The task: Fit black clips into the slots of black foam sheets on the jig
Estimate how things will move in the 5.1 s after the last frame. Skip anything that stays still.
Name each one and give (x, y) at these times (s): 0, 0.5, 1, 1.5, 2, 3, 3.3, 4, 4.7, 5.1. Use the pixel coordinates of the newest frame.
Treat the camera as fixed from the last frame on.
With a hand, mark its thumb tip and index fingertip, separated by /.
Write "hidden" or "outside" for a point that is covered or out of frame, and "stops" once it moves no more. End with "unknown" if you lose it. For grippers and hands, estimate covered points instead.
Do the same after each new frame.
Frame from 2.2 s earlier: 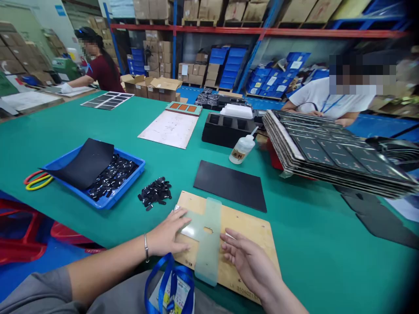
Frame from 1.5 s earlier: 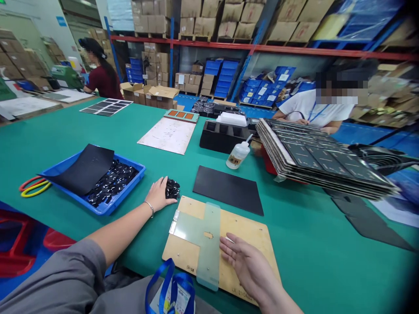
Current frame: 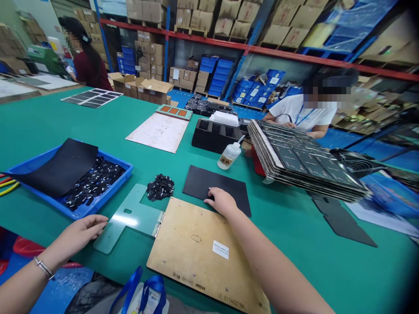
translucent green hinged jig template: (128, 218) (132, 211) stops
stack of black foam sheets: (218, 187) (220, 187) (220, 186) (216, 180) (246, 201) (238, 264) (235, 267) (220, 261) (215, 259) (214, 256)
left hand: (107, 220)/(109, 219) (165, 209)/(167, 203) (195, 214)/(197, 205) (211, 212)/(205, 196) (198, 179)/(205, 187) (184, 236)/(190, 231) (183, 243)/(185, 239) (181, 236)/(180, 204) (180, 261)/(190, 249) (183, 291)/(193, 283)
right hand: (207, 201)/(209, 197) (207, 197)/(208, 199) (209, 195)/(208, 196) (225, 181)/(224, 183) (242, 216)/(243, 222) (288, 258)/(292, 247) (266, 278)/(261, 264) (251, 260)/(246, 252) (244, 260)/(242, 251) (246, 261)/(244, 252)

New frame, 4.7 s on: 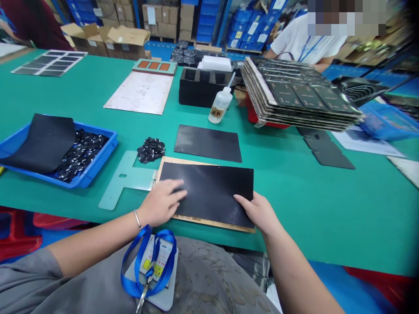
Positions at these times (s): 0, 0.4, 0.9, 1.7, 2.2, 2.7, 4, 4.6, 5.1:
translucent green hinged jig template: (126, 178) (126, 178) (126, 178) (126, 178) (126, 178) (126, 178) (188, 185) (192, 190) (188, 188)
left hand: (178, 203)/(185, 193) (183, 224)/(192, 218) (183, 224)/(192, 217) (192, 209)/(198, 202) (201, 183)/(200, 166) (168, 220)/(177, 199) (162, 199)/(170, 190) (189, 201)/(192, 181) (154, 144)/(156, 139)
right hand: (235, 193)/(234, 188) (237, 194)/(237, 189) (235, 193)/(236, 187) (237, 188)/(234, 185) (238, 187)/(232, 184) (237, 187)/(231, 186) (212, 164)/(208, 153) (194, 191)/(197, 174) (193, 190)/(196, 173)

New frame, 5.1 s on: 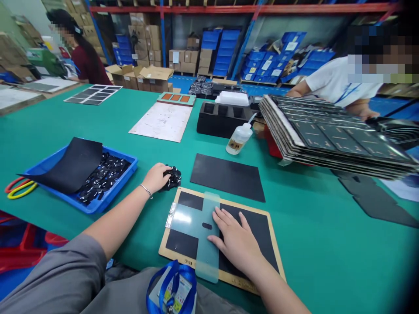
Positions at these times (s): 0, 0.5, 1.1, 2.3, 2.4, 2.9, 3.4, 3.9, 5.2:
small black clip: hidden hidden hidden (205, 222) (206, 223) (210, 234) (210, 229) (208, 226) (196, 213)
left hand: (170, 175)/(173, 169) (174, 174)/(174, 173) (174, 172)/(173, 174) (205, 216)/(204, 213) (205, 217)/(206, 215) (211, 226)/(211, 236) (211, 224)/(206, 230) (208, 227)/(206, 232) (197, 213)/(196, 216)
right hand: (209, 234)/(212, 212) (210, 234)/(212, 212) (210, 235)/(213, 212) (207, 219)/(206, 220) (210, 220)/(211, 222) (212, 234)/(214, 237) (215, 231)/(212, 230) (214, 228)/(211, 229) unknown

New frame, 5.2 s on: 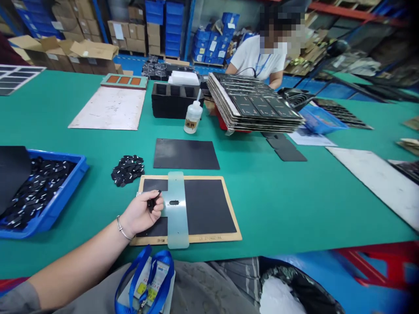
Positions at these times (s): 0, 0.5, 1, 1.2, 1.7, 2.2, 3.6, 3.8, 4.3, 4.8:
translucent green hinged jig template: (175, 208) (175, 208) (175, 208) (175, 208) (175, 208) (175, 208) (175, 208) (170, 208) (135, 211) (118, 217)
black foam sheet: (191, 207) (191, 207) (191, 207) (191, 207) (191, 207) (191, 207) (191, 207) (191, 207) (183, 208) (182, 208)
small black clip: (158, 194) (165, 194) (173, 203) (173, 202) (175, 202) (175, 202) (173, 202) stops
left hand: (159, 193)/(158, 196) (163, 195)/(164, 195) (169, 202)/(171, 202) (169, 201)/(174, 201) (172, 203)/(176, 203) (171, 204)/(176, 204) (169, 226)/(171, 202) (174, 255)/(179, 211) (132, 247)/(136, 220) (123, 245)/(123, 220)

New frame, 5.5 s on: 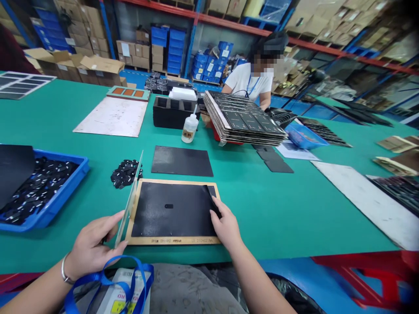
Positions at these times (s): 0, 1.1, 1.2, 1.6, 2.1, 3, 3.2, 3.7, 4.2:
translucent green hinged jig template: (130, 200) (165, 205) (169, 209) (168, 199) stops
black foam sheet: (175, 209) (285, 206) (271, 207) (263, 203) stops
small black clip: (169, 206) (258, 187) (255, 194) (252, 192) stops
small black clip: hidden hidden hidden hidden (154, 210) (173, 207) (177, 207) (174, 210) (173, 213)
left hand: (125, 236)/(127, 208) (163, 245)/(175, 223) (169, 249)/(179, 229) (161, 194)/(169, 197) (157, 187)/(170, 193) (176, 210)/(174, 215) (175, 208)/(175, 213) (172, 210)/(174, 215) (172, 212)/(171, 217)
right hand: (212, 210)/(211, 197) (312, 217)/(305, 213) (302, 219)/(299, 222) (283, 198)/(290, 193) (159, 205)/(155, 206) (176, 205)/(178, 210) (180, 202)/(179, 209) (178, 207)/(170, 209) (177, 210)/(170, 211)

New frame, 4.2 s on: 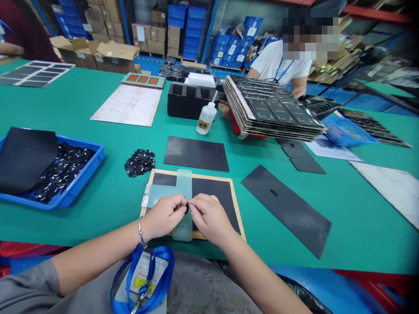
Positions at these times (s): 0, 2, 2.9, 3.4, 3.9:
translucent green hinged jig template: (181, 193) (181, 193) (181, 193) (181, 193) (174, 199)
small black clip: (187, 208) (182, 197) stops
left hand: (185, 207)/(184, 212) (178, 196)/(182, 198) (179, 197)/(184, 200) (174, 206)/(178, 198) (184, 248)/(192, 224)
right hand: (191, 205)/(182, 206) (325, 217)/(310, 210) (186, 212)/(184, 190) (186, 207)/(182, 197) (211, 196)/(214, 183)

